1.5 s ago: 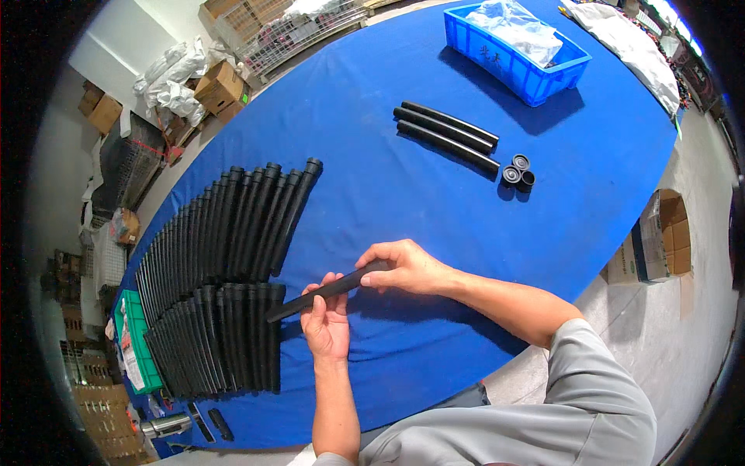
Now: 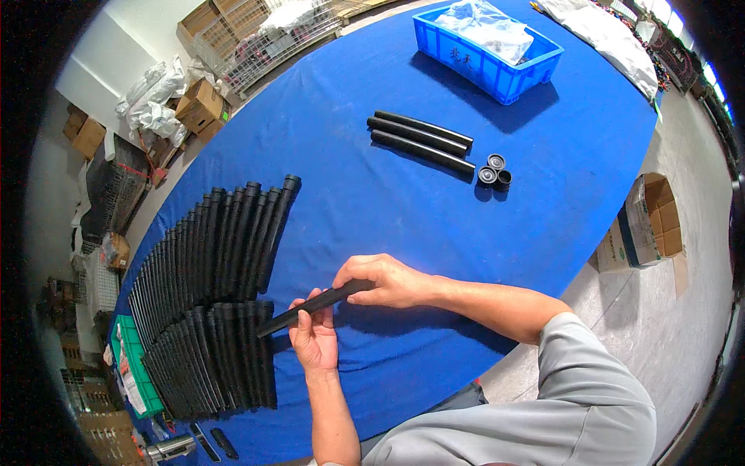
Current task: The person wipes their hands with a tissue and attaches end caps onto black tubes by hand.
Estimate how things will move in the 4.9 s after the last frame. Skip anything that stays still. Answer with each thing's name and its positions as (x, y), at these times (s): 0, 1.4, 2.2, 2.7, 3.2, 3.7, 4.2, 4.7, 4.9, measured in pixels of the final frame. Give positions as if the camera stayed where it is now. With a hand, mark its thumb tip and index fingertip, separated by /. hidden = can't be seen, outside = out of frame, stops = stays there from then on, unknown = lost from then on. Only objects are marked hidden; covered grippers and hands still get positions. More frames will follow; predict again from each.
black tube with end cap: (317, 303) (315, 303) (314, 304) (309, 308) (327, 292) (256, 270) (218, 230) (216, 234) hidden
left hand: (300, 314)/(297, 301) (305, 313)/(301, 300) (300, 314)/(297, 301) (296, 317)/(294, 303) (337, 312)/(324, 295) (272, 255)/(262, 241) (225, 222)/(214, 213) (227, 227)/(215, 216) (239, 207)/(228, 195)
right hand: (351, 302)/(337, 283) (350, 295)/(343, 279) (346, 297)/(339, 277) (343, 302)/(334, 286) (359, 264)/(355, 258) (356, 264)/(345, 236) (353, 268)/(340, 247) (353, 269)/(342, 253) (343, 276)/(332, 270)

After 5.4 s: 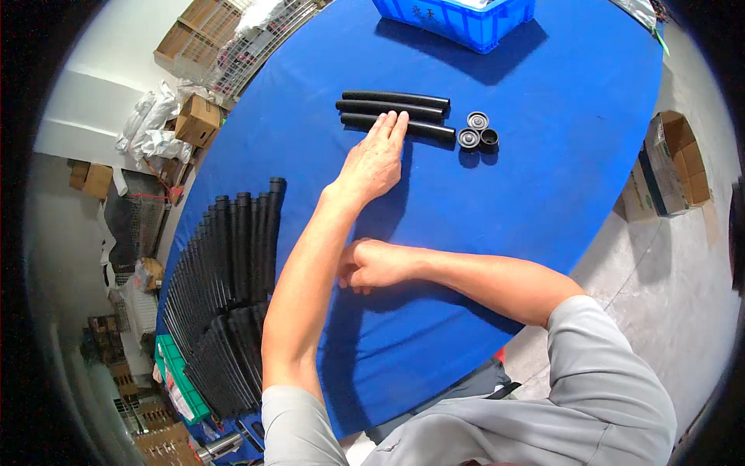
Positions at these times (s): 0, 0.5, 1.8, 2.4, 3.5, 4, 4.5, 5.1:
plain black tube: (398, 126) (387, 158) hidden hidden (334, 313) (323, 323) (363, 341) (358, 351)
round black end cap: (468, 140) (468, 140) (468, 140) (455, 124) (326, 227) stops
left hand: (391, 147)/(404, 117) (372, 161)/(380, 147) (369, 249)/(350, 225) (456, 157)/(445, 128) (332, 321)/(312, 304) (326, 330)/(322, 314) (372, 359)/(361, 333) (353, 356)/(368, 337)
right hand: (356, 278)/(338, 280) (353, 285)/(342, 283) (349, 278)/(344, 275) (343, 285)/(339, 281) (345, 285)/(345, 292) (347, 282)/(337, 280) (387, 345)/(355, 348) (384, 348)/(354, 352)

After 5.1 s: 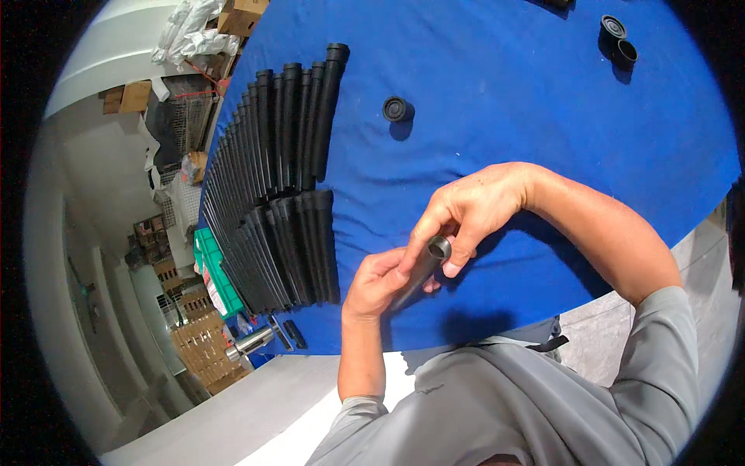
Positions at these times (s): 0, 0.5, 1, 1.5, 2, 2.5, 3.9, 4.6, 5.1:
plain black tube: (417, 277) (426, 272) (419, 275) (419, 283) (420, 277) (380, 260) (425, 277) (430, 280) (424, 264)
left hand: (407, 278)/(428, 253) (415, 292)/(418, 265) (415, 293)/(421, 262) (405, 282)/(424, 269) (414, 296)/(429, 259) (349, 273)/(345, 247) (422, 300)/(425, 268) (431, 309)/(416, 272) (420, 288)/(418, 261)
right hand: (449, 278)/(410, 275) (457, 277)/(412, 278) (453, 278)/(409, 277) (451, 282)/(409, 280) (447, 277)/(409, 275) (415, 253)/(391, 232) (458, 280)/(411, 280) (461, 282)/(411, 284) (454, 277)/(407, 273)

